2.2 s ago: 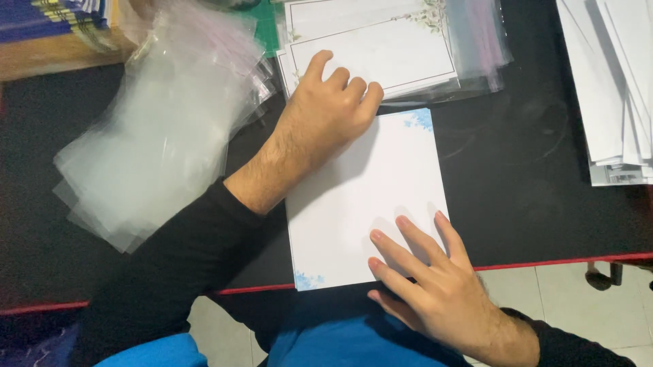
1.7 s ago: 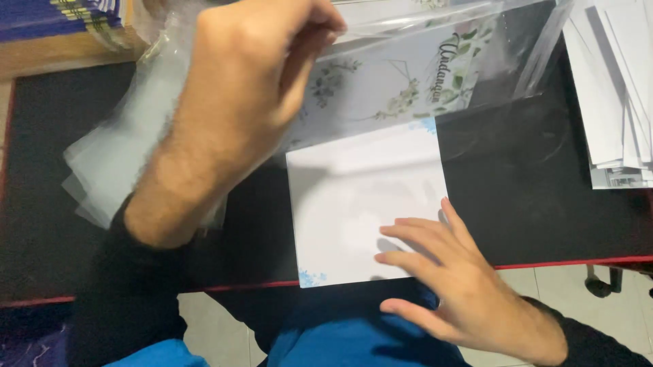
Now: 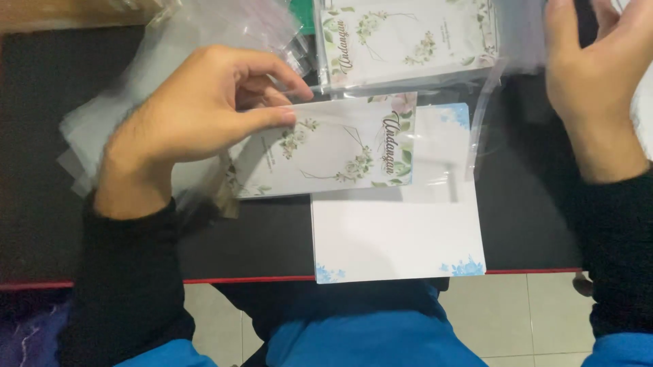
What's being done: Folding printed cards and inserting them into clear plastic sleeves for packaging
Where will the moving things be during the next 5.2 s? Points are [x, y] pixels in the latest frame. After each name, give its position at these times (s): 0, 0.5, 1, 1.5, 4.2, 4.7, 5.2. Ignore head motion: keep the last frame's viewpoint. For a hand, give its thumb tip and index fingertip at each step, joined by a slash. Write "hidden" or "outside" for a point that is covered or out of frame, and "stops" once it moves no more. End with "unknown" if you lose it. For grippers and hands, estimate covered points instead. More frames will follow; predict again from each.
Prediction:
folded floral invitation card: [321, 145] [324, 145] [328, 141] [316, 140] hidden hidden [418, 150]
clear plastic sleeve: [352, 145] [351, 140] [355, 138] [348, 135] [187, 122] [210, 114] [167, 113]
left hand: [297, 123]/[308, 102] [298, 120]/[309, 101] [297, 115]/[307, 97] [295, 113]/[302, 97] [194, 87]/[193, 87] [213, 124]/[214, 77] [384, 232]/[354, 91]

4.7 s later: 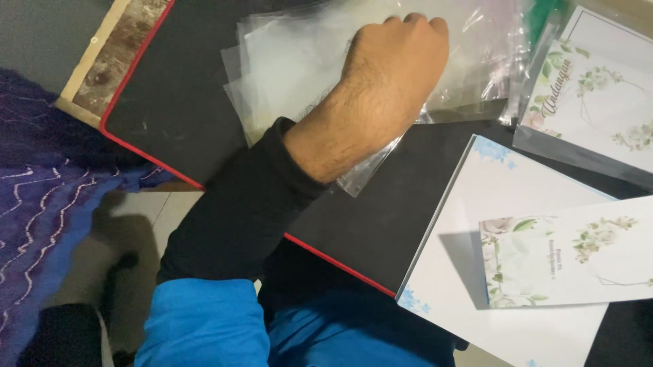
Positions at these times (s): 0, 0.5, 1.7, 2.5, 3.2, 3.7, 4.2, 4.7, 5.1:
folded floral invitation card: hidden [581, 233] [590, 251] [519, 269] [534, 268] [528, 262] stops
clear plastic sleeve: [413, 92] [421, 76] hidden hidden hidden hidden hidden hidden hidden
left hand: [375, 96]/[411, 57] [594, 306]/[640, 160] [587, 219]/outside [486, 187]/[498, 154] [490, 186]/[506, 143] [495, 183]/[511, 141] [497, 180]/[516, 143] [494, 178]/[509, 145] [489, 179]/[507, 145]

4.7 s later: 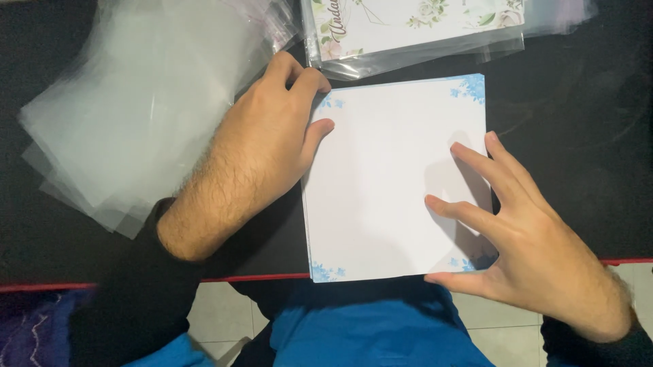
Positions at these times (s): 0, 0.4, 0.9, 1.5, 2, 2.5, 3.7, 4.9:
left hand: [328, 126]/[318, 89] [325, 129]/[318, 90] [395, 223]/[421, 138] [408, 278]/[427, 132] [398, 181]/[400, 104] [374, 162]/[398, 103] [390, 174]/[392, 126] [415, 191]/[400, 123]
right hand: [436, 289]/[431, 210] [438, 288]/[432, 208] [432, 289]/[431, 208] [396, 251]/[404, 187] [396, 254]/[387, 214] [375, 297]/[387, 213] [391, 300]/[401, 258] [399, 266]/[404, 247]

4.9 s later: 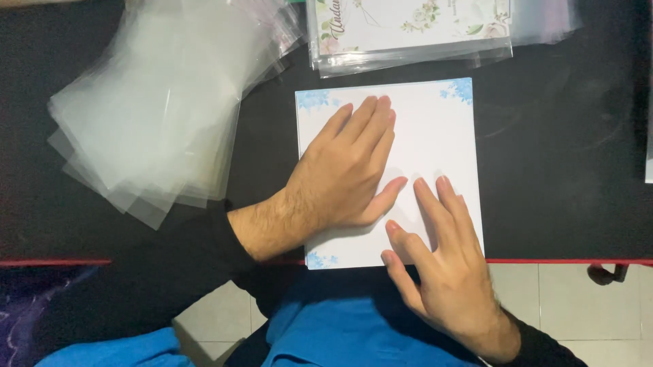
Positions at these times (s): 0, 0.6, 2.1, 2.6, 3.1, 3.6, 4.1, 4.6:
folded floral invitation card: [413, 16] [413, 16] outside [365, 64] [363, 71] [345, 66] [360, 72] [360, 75]
clear plastic sleeve: [437, 22] [437, 22] outside [396, 63] [392, 67] [381, 62] [396, 68] [401, 72]
left hand: [404, 180]/[390, 115] [401, 180]/[414, 116] [320, 26]/[318, 19] [300, 71]/[295, 7] [296, 66]/[292, 30] [284, 56]/[286, 20] [290, 62]/[289, 24] [293, 61]/[291, 23]
right hand: [387, 250]/[392, 232] [381, 239]/[414, 158] unknown

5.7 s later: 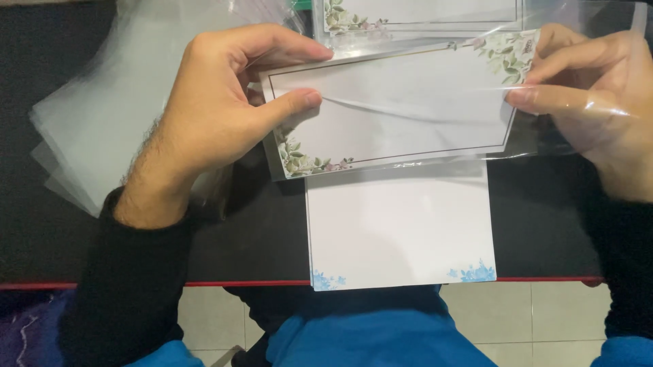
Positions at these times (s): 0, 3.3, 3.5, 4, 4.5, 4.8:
folded floral invitation card: [398, 107] [422, 132] [431, 134] [461, 126] [464, 143] [457, 158]
clear plastic sleeve: [439, 100] [196, 109] [196, 109] hidden hidden hidden
left hand: [320, 97]/[326, 60] [386, 228]/[364, 86] [385, 222]/[373, 85] [408, 245]/[388, 91] [422, 244]/[419, 119] [430, 253]/[409, 132]
right hand: [508, 101]/[520, 86] [497, 87]/[494, 149] [498, 95]/[495, 50] [538, 144]/[496, 32] [529, 144]/[478, 31] [508, 149]/[466, 46]

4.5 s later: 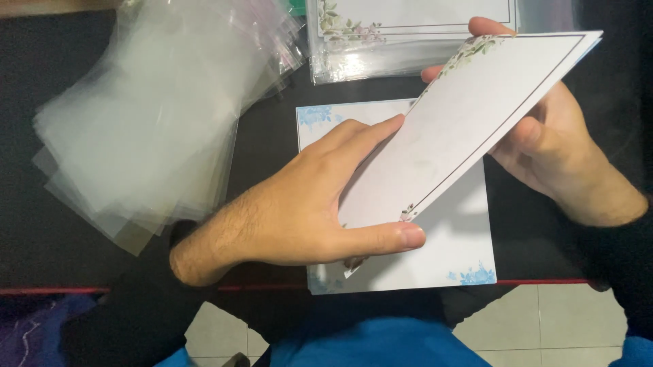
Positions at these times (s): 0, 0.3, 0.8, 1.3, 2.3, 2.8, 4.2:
folded floral invitation card: [459, 138] [452, 153] [439, 174] [383, 186] [427, 214] [437, 221] [403, 205]
left hand: [417, 239]/[414, 115] [426, 248]/[404, 128] [432, 241]/[415, 128] [393, 169]/[430, 151] [429, 209]/[414, 95] [364, 179]/[390, 57] [344, 160]/[311, 115]
right hand: [524, 136]/[472, 26] [503, 142]/[461, 42] [493, 152]/[435, 59] [463, 175]/[418, 77] [444, 245]/[380, 137] [508, 181]/[429, 80] [431, 264]/[430, 160]

